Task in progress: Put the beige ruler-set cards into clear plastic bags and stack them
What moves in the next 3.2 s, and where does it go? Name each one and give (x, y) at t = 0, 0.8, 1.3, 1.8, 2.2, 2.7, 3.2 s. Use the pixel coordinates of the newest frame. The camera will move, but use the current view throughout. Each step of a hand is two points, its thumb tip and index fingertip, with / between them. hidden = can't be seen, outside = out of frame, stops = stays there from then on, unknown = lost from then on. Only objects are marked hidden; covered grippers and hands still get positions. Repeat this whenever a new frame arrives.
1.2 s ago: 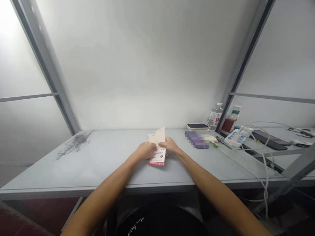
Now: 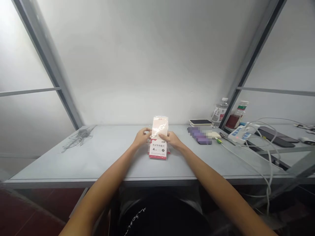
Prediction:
beige ruler-set card: (159, 138) (141, 137) (129, 143) stops
beige ruler-set card: hidden (159, 142) (159, 142) (159, 142) (157, 140) (156, 140) (158, 133)
clear plastic bag: (159, 138) (174, 137) (180, 143) (179, 143) hidden hidden hidden
clear plastic bag: hidden (159, 142) (159, 142) (159, 142) (157, 140) (156, 140) (158, 133)
left hand: (152, 133)/(153, 133) (138, 128)/(138, 127) (132, 138)/(125, 139) (146, 133)/(139, 137) (156, 142)/(150, 144) (152, 135)/(148, 140) (152, 131)/(150, 137)
right hand: (159, 135)/(157, 136) (170, 131)/(170, 133) (176, 138)/(181, 136) (171, 129)/(170, 133) (163, 134)/(164, 140) (162, 133)/(162, 135) (161, 132)/(163, 129)

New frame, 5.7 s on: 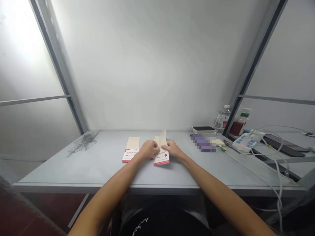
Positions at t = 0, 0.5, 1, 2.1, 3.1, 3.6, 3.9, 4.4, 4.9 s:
beige ruler-set card: (162, 149) (162, 148) (162, 148) (162, 143) (140, 147) (138, 144) stops
beige ruler-set card: (156, 143) (156, 143) (156, 143) (156, 143) (156, 143) (156, 143) (158, 149) (162, 143) (162, 146)
clear plastic bag: (162, 149) (162, 148) (162, 148) (162, 143) (177, 149) (176, 151) (176, 151) hidden hidden
clear plastic bag: (159, 151) (159, 151) (159, 151) (159, 151) (159, 151) (159, 151) (158, 149) (162, 143) (162, 146)
left hand: (157, 149)/(155, 152) (158, 150)/(158, 148) (158, 148)/(154, 153) (153, 140)/(152, 135) (136, 140)/(135, 139) (152, 145)/(148, 145) (156, 149)/(154, 146) (156, 142)/(155, 147) (158, 142)/(156, 147)
right hand: (163, 148)/(164, 151) (163, 148)/(163, 150) (163, 148)/(163, 151) (161, 143)/(161, 145) (175, 143)/(176, 142) (174, 142)/(176, 138) (166, 140)/(165, 144) (163, 140)/(163, 140) (161, 145)/(162, 147)

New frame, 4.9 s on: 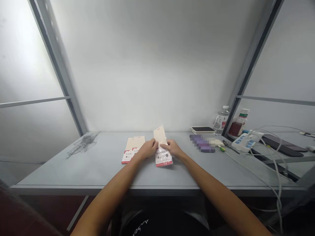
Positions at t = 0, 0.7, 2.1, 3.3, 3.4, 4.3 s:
beige ruler-set card: (162, 147) (163, 148) (163, 148) (165, 140) (165, 141) (142, 149)
clear plastic bag: (162, 147) (163, 148) (163, 148) (163, 140) (163, 140) hidden
left hand: (157, 142)/(155, 148) (157, 146)/(157, 150) (157, 147)/(155, 152) (156, 138)/(157, 142) (157, 138)/(157, 142) (140, 145)/(136, 146)
right hand: (161, 146)/(162, 148) (161, 146)/(162, 148) (161, 146)/(163, 148) (163, 140)/(162, 138) (163, 141)/(162, 139) unknown

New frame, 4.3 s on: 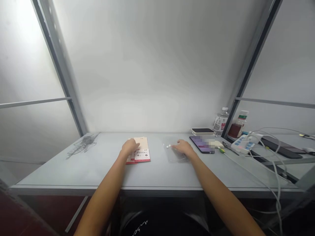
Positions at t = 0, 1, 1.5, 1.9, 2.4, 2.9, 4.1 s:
beige ruler-set card: (141, 149) (141, 149) (141, 150) (142, 148) (146, 138) (160, 146) (153, 140)
clear plastic bag: hidden (175, 151) (176, 152) (174, 149) (172, 149) hidden (166, 143)
left hand: (140, 146)/(136, 146) (145, 149)/(137, 150) (146, 150)/(137, 151) (146, 149)/(139, 147) (148, 137)/(148, 139) (162, 144)/(163, 141) (154, 136)/(152, 134)

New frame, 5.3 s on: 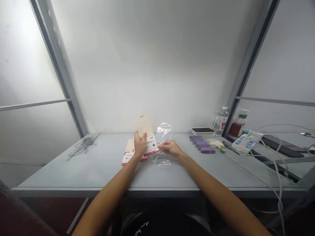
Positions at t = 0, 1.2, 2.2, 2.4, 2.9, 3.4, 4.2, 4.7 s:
beige ruler-set card: hidden (155, 142) (156, 152) (157, 153) (156, 156) (157, 158) (157, 159) (157, 163)
clear plastic bag: (164, 144) (168, 145) (167, 149) (168, 151) (168, 157) (169, 159) (169, 160) (169, 162)
right hand: (159, 146)/(160, 147) (163, 139)/(164, 137) (161, 142)/(161, 137) (162, 142)/(161, 137) (164, 140)/(163, 140) (164, 141)/(162, 141) (164, 139)/(162, 142) (163, 140)/(162, 144)

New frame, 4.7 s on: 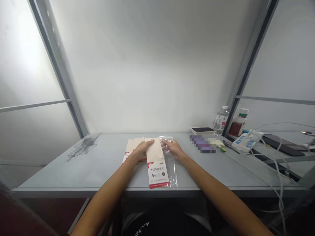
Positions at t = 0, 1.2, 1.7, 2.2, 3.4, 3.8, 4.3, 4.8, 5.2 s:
beige ruler-set card: (157, 163) (159, 165) (160, 168) (161, 154) (162, 149) stops
clear plastic bag: (169, 162) (171, 164) (170, 166) (166, 154) (163, 149) stops
right hand: (162, 140)/(161, 143) (161, 143)/(162, 147) (159, 146)/(161, 148) (163, 139)/(164, 141) unknown

